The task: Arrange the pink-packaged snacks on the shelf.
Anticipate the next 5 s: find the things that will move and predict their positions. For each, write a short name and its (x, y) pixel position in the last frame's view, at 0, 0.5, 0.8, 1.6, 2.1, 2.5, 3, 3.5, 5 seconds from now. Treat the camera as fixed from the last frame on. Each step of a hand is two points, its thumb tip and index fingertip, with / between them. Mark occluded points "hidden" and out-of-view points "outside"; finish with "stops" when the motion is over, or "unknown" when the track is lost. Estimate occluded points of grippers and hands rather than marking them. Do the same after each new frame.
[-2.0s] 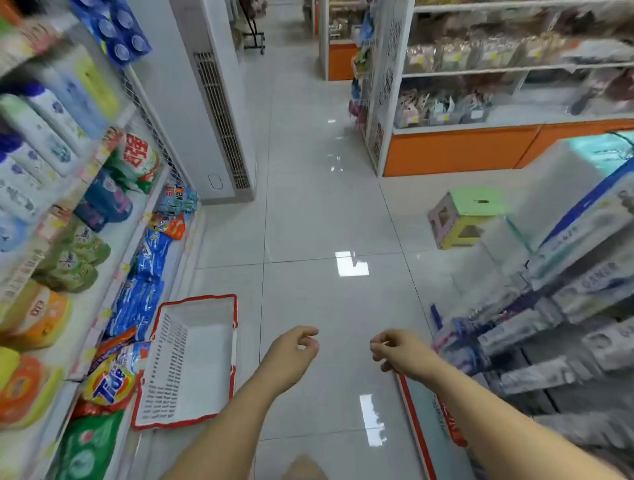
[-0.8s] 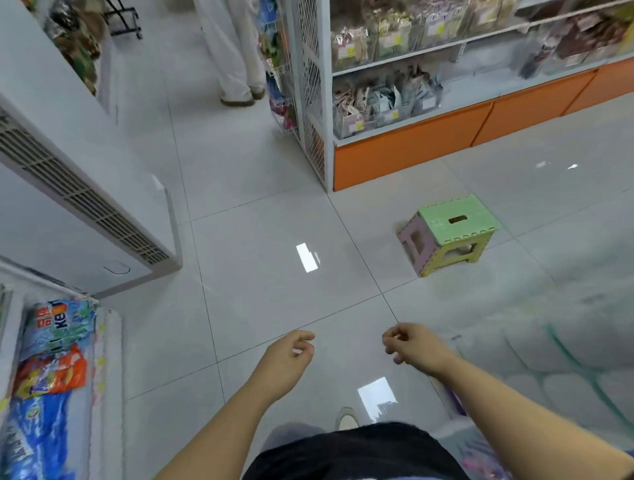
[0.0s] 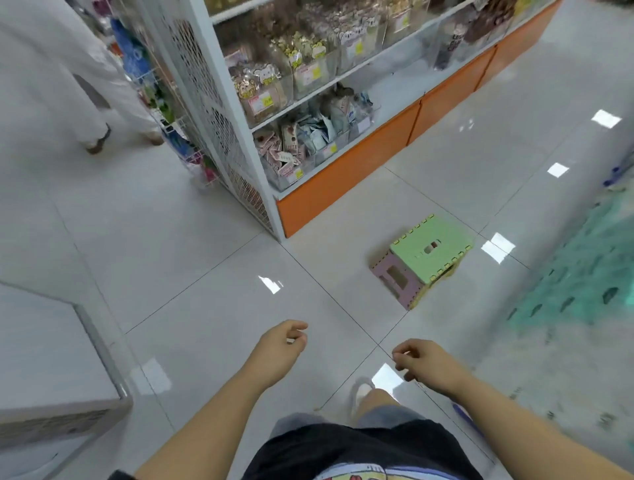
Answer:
left hand: (302, 332)/(308, 322) (351, 194)/(354, 190) (339, 154)/(343, 151) (366, 54)/(367, 55) (350, 71)/(347, 73) (336, 114)/(333, 110) (341, 133)/(339, 128) (350, 139)/(342, 130) (358, 106)/(348, 100)
right hand: (396, 355)/(393, 360) (408, 200)/(406, 203) (394, 129)/(392, 131) (401, 83)/(401, 86) (377, 55)/(379, 60) (342, 110)/(336, 105) (350, 125)/(341, 119) (365, 125)/(357, 118) (363, 107)/(365, 104)

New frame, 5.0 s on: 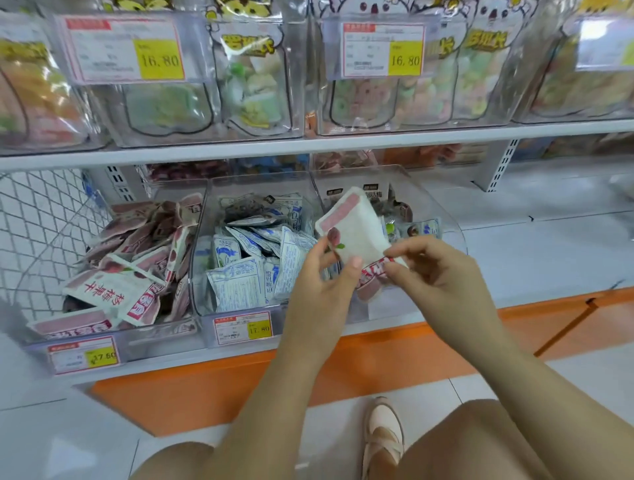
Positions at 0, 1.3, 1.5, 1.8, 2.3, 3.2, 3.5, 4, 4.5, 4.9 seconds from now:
pair of pink and white snack packets: (355, 238) (242, 257) (178, 247) (123, 221) (168, 247) (162, 233) (157, 219) hidden hidden hidden
clear packet of dark dried fruit: hidden hidden hidden hidden hidden hidden hidden (177, 248) (134, 247) (133, 231)
left hand: (363, 253)/(342, 222) (235, 252)/(226, 241) (185, 248)/(145, 237) (132, 222)/(54, 190) (152, 244)/(159, 199) (164, 251)/(171, 242) (185, 271)/(198, 264) (165, 252)/(161, 253) (114, 238)/(119, 239) (78, 255)/(75, 230)
right hand: (383, 264)/(386, 256) (273, 253)/(277, 255) (206, 263)/(204, 267) (149, 234)/(150, 230) (184, 245)/(176, 240) (189, 249)/(176, 237) (189, 249)/(177, 238) (177, 254)/(169, 239) (144, 263)/(113, 224) (142, 225)/(141, 209)

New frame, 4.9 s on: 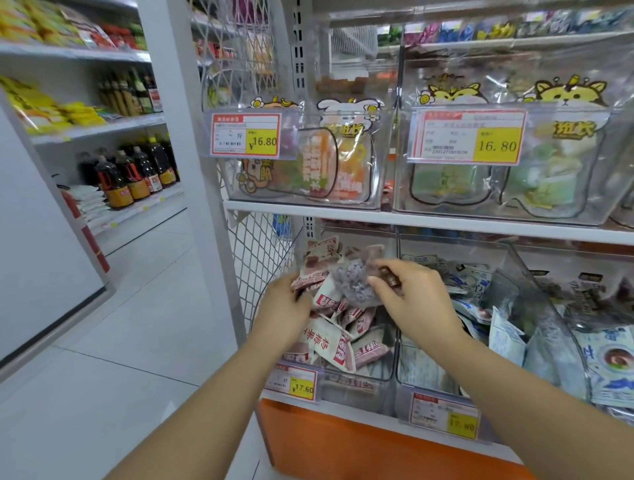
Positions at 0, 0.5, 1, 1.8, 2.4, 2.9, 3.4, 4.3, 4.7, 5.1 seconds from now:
clear packet of dark dried fruit: (358, 278) (359, 290) (363, 287) (553, 344) outside outside hidden hidden hidden hidden
pair of blue and white snack packets: (611, 364) (611, 364) (611, 364) (611, 364) (611, 364) (624, 372) (608, 371) (613, 355) (628, 351) (629, 337)
left hand: (308, 287)/(306, 264) (311, 285)/(311, 288) (302, 296)/(310, 304) (511, 344)/(555, 318) outside outside (609, 381)/outside outside/(616, 343) outside (625, 328)/outside
right hand: (370, 276)/(367, 259) (369, 287)/(370, 280) (374, 285)/(374, 283) (557, 359)/(551, 352) outside outside outside outside outside outside

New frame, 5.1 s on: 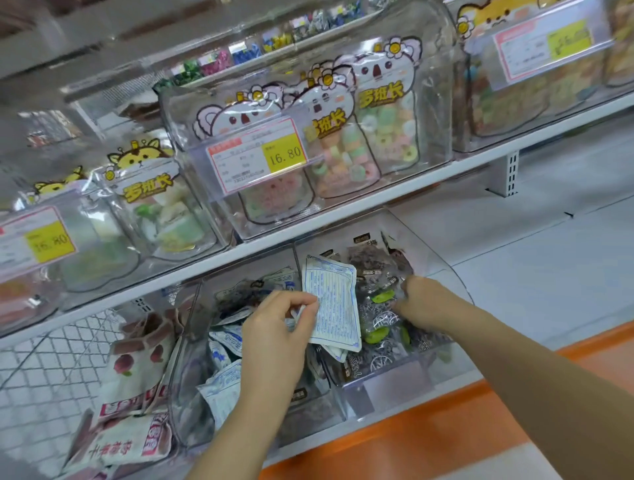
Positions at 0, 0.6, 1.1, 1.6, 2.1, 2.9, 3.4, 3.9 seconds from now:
pair of blue and white snack packets: (333, 304) (329, 310) (288, 304) (212, 334) (228, 337) (150, 370) (161, 366) (240, 357)
blue and white snack packet: hidden (396, 289) (365, 293) (249, 378) (249, 378) hidden hidden hidden
blue and white snack packet: hidden hidden hidden hidden (352, 336) (280, 356) stops
clear packet with green label: hidden hidden hidden hidden hidden (251, 297) (232, 299) (299, 278)
left hand: (315, 304)/(323, 303) (314, 312)/(320, 310) (270, 305)/(273, 305) (196, 339)/(198, 333) (209, 341)/(211, 334) (142, 380)/(143, 367) (154, 371)/(161, 358) (234, 355)/(233, 332)
right hand: (392, 299)/(408, 306) (414, 289)/(415, 299) (401, 269)/(383, 251) (311, 300)/(302, 292) (341, 319)/(333, 321) (256, 309)/(246, 294) (242, 283)/(241, 294) (324, 275)/(319, 268)

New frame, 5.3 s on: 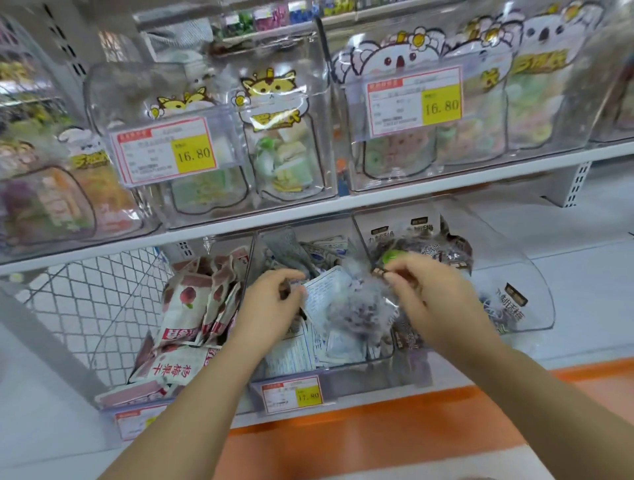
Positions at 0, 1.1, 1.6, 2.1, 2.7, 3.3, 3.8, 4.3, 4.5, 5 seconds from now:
clear packet of dark dried fruit: (361, 302) (494, 282) (492, 287) hidden hidden hidden hidden hidden hidden hidden
pink and white bayberry snack packet: hidden hidden hidden (415, 273) (157, 374) (1, 402) (31, 386) (40, 367) (6, 369) outside
pink and white bayberry snack packet: hidden hidden hidden hidden hidden hidden (138, 386) (139, 389) (127, 391) (84, 352)
left hand: (303, 284)/(307, 273) (474, 248)/(473, 233) (462, 217)/(471, 225) (386, 260)/(405, 251) (136, 347)/(129, 348) (6, 401)/outside (23, 387)/(26, 361) (38, 364)/(28, 347) (8, 364)/outside outside
right hand: (382, 272)/(375, 278) (528, 262)/(518, 255) (534, 258)/(519, 253) (424, 301)/(418, 258) (149, 373)/(128, 357) (48, 365)/(29, 370) (127, 377)/(117, 353) (137, 381)/(125, 361) (114, 392)/(118, 378) (101, 332)/(86, 334)

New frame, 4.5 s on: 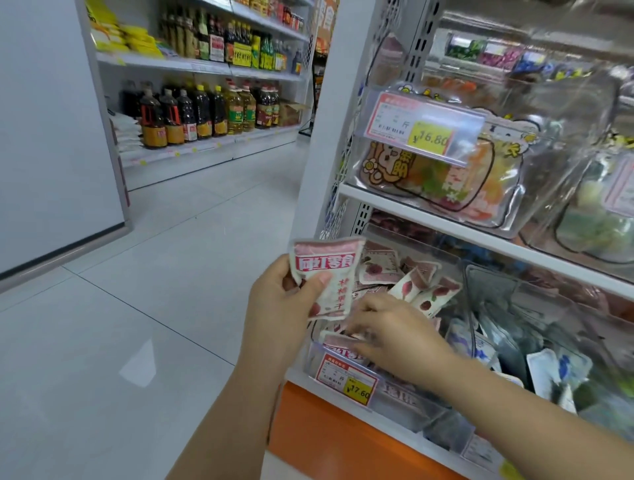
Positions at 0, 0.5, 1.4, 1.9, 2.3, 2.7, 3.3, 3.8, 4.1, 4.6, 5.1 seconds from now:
pink and white bayberry snack packet: (326, 277) (297, 288) (357, 329) (375, 327) (380, 316) (391, 296) (494, 300) (544, 336) (554, 348) (545, 353) (555, 358)
pink and white bayberry snack packet: (345, 341) (384, 302) (423, 356) (415, 375) (405, 371) (415, 351) (506, 340) (552, 385) (565, 402) (559, 406) (568, 414)
left hand: (324, 272)/(330, 260) (291, 260)/(294, 262) (362, 309)/(358, 298) (376, 304)/(391, 319) (425, 375)/(416, 324) (435, 355)/(425, 306) (416, 319)/(420, 310) (441, 393)/(428, 395) (394, 390)/(400, 390) (378, 380)/(389, 388) (398, 383)/(378, 375)
right hand: (343, 338)/(340, 325) (412, 296)/(406, 291) (446, 352)/(437, 353) (424, 329)/(405, 293) (414, 329)/(407, 287) (434, 385)/(409, 317) (492, 354)/(517, 314) (535, 391)/(562, 348) (552, 411)/(574, 363) (544, 419)/(572, 371) (556, 425)/(576, 372)

